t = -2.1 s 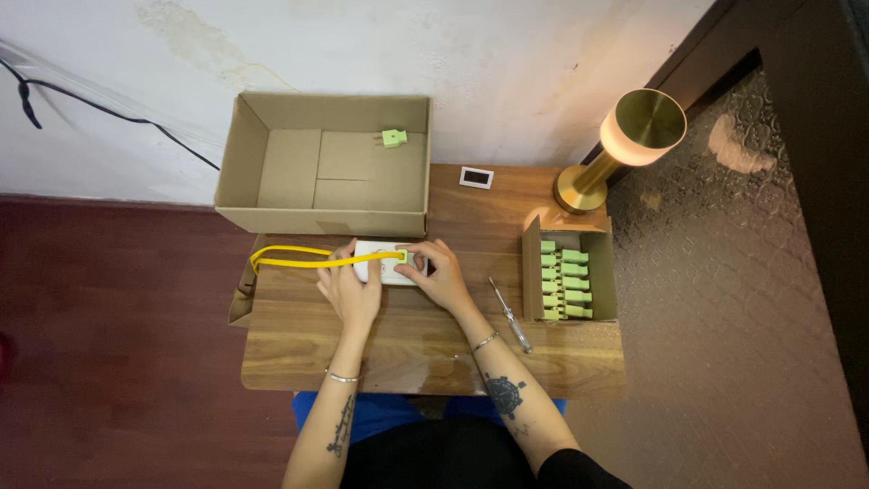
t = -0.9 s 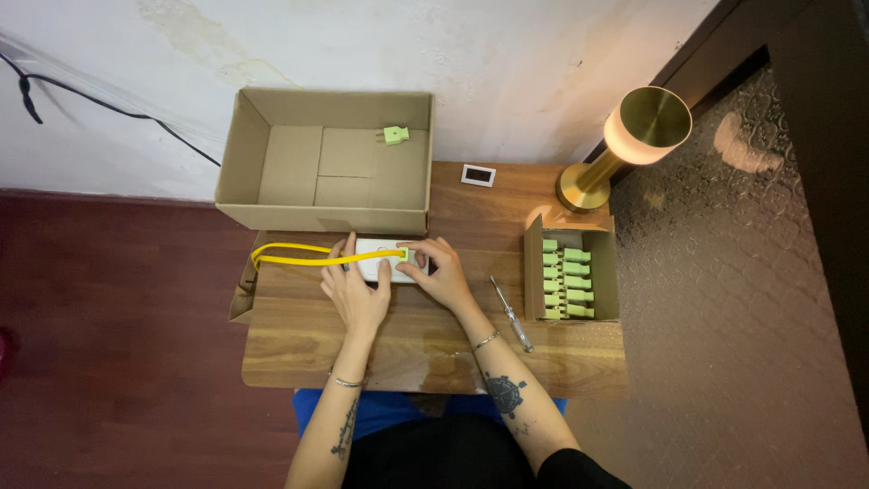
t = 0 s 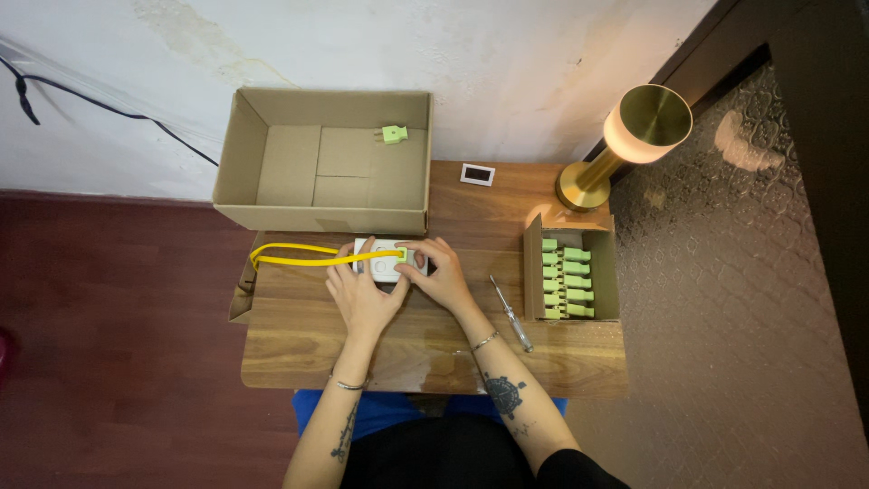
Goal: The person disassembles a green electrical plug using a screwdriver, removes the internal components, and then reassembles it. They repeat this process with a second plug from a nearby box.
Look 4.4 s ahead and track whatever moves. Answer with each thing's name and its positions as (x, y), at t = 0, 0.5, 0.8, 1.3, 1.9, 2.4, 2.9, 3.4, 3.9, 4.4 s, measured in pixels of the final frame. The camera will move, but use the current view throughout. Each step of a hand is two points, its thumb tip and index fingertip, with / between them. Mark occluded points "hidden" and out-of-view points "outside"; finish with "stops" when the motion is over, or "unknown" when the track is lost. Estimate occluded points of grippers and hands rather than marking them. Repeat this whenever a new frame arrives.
green plug body: (407, 255) (404, 254) (403, 253) (402, 251) (402, 256) (460, 310) (468, 304) (467, 291) stops
yellow cable: (267, 258) (269, 257) (270, 258) (269, 256) (269, 271) (271, 278) (272, 277) (269, 271) stops
left hand: (403, 280)/(373, 240) (402, 280)/(375, 239) (405, 278)/(375, 238) (405, 277)/(376, 237) (406, 281)/(377, 242) (448, 354)/(455, 341) (460, 315)/(465, 299) (470, 304)/(466, 285) stops
right hand: (395, 267)/(398, 245) (395, 266)/(397, 243) (393, 261)/(394, 246) (392, 256)/(394, 243) (385, 265)/(388, 246) (447, 317)/(447, 300) (470, 316)/(463, 290) (501, 326)/(495, 312) (509, 329)/(501, 324) (518, 334)/(531, 335)

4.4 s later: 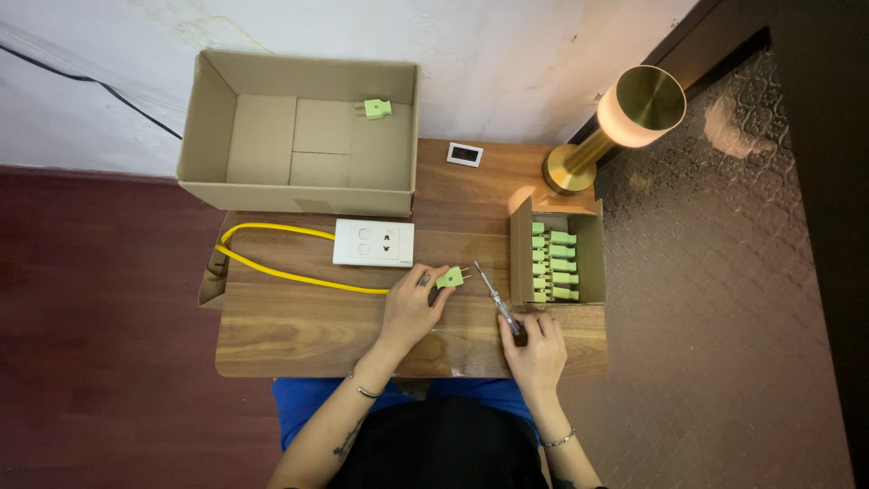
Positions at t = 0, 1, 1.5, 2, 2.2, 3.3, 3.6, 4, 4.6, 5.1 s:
clear-handled screwdriver: (498, 302) (485, 306) (482, 305) (475, 304) (471, 297) (478, 299) stops
right hand: (502, 319)/(515, 321) (491, 316)/(499, 318) (487, 312)/(496, 320) (475, 313)/(484, 313) (476, 310)/(480, 306) (473, 301)/(477, 295) (470, 302)/(478, 296) (471, 297)/(477, 298) (480, 299)/(477, 285) (475, 298)/(478, 293)

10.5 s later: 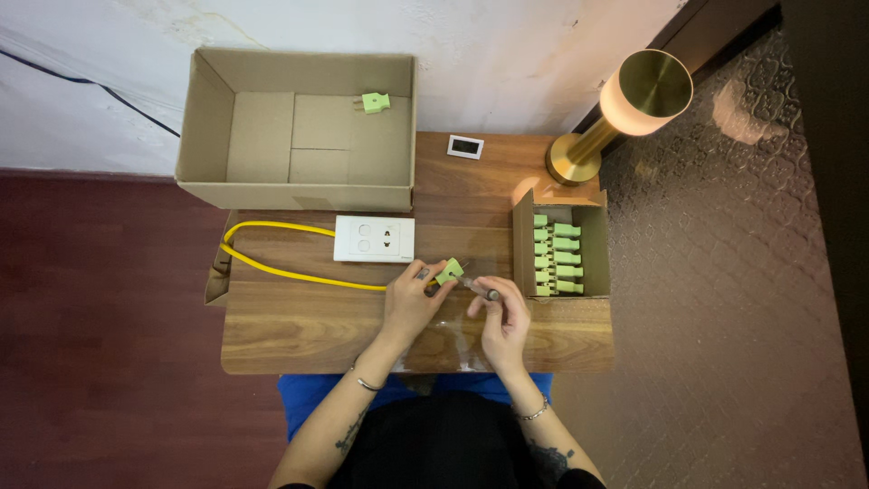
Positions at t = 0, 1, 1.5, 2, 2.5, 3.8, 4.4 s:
right hand: (495, 293)/(482, 279) (497, 291)/(483, 275) (478, 288)/(498, 284) (487, 287)/(491, 276) (486, 292)/(496, 274) (483, 285)/(499, 280) (489, 289)/(485, 276)

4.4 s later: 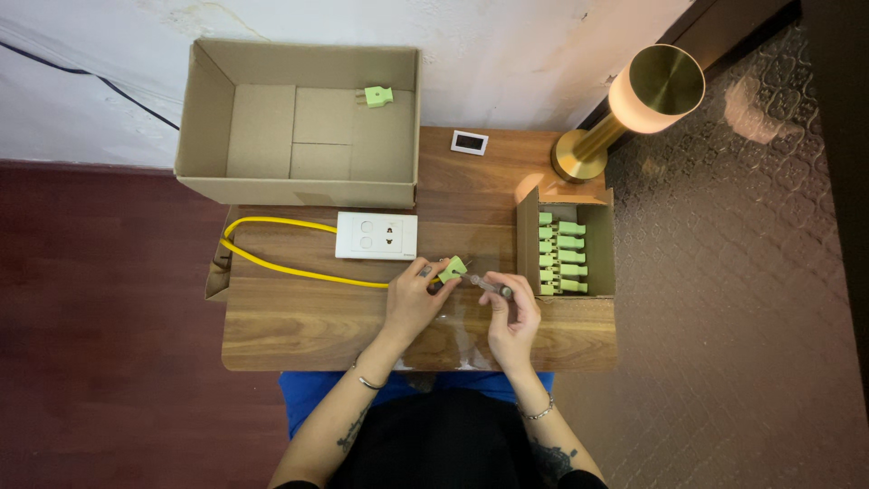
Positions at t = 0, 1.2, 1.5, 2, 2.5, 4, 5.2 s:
green plug body: (454, 269) (456, 273) (456, 283) (454, 289) stops
green plug cover: hidden hidden hidden hidden (453, 286) (454, 266) (465, 255)
left hand: (458, 283)/(449, 265) (459, 287)/(453, 269) (458, 294)/(457, 277) (452, 300)/(448, 278) (426, 291)/(434, 290) stops
right hand: (493, 288)/(490, 275) (502, 313)/(501, 309) (485, 315)/(484, 302) (463, 297)/(459, 280) (460, 301)/(454, 278) (465, 274)/(457, 264) (478, 289)/(469, 285)

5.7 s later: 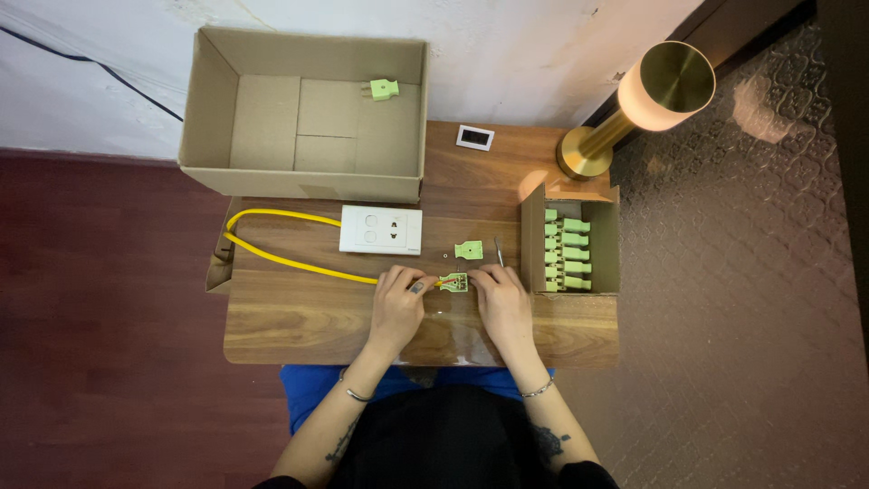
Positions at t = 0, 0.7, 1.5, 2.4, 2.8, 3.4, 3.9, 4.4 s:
yellow cable: (244, 246) (245, 245) (245, 245) (235, 259) (229, 263) stops
brass plug pin: (466, 287) (467, 287) (476, 273) (477, 270) (477, 270) (477, 270) (476, 271) (474, 277)
left hand: (430, 284)/(436, 284) (430, 284)/(435, 286) (430, 284)/(435, 286) (398, 273)/(401, 273) (387, 264)/(382, 274) (389, 265)/(384, 277) (454, 293)/(452, 272) (444, 287)/(450, 275)
right hand: (474, 281)/(470, 279) (479, 272)/(476, 268) (487, 283)/(486, 280) (481, 296)/(475, 289) (465, 297)/(459, 289) (468, 297)/(461, 290) (481, 281)/(481, 273) (480, 283)/(477, 282)

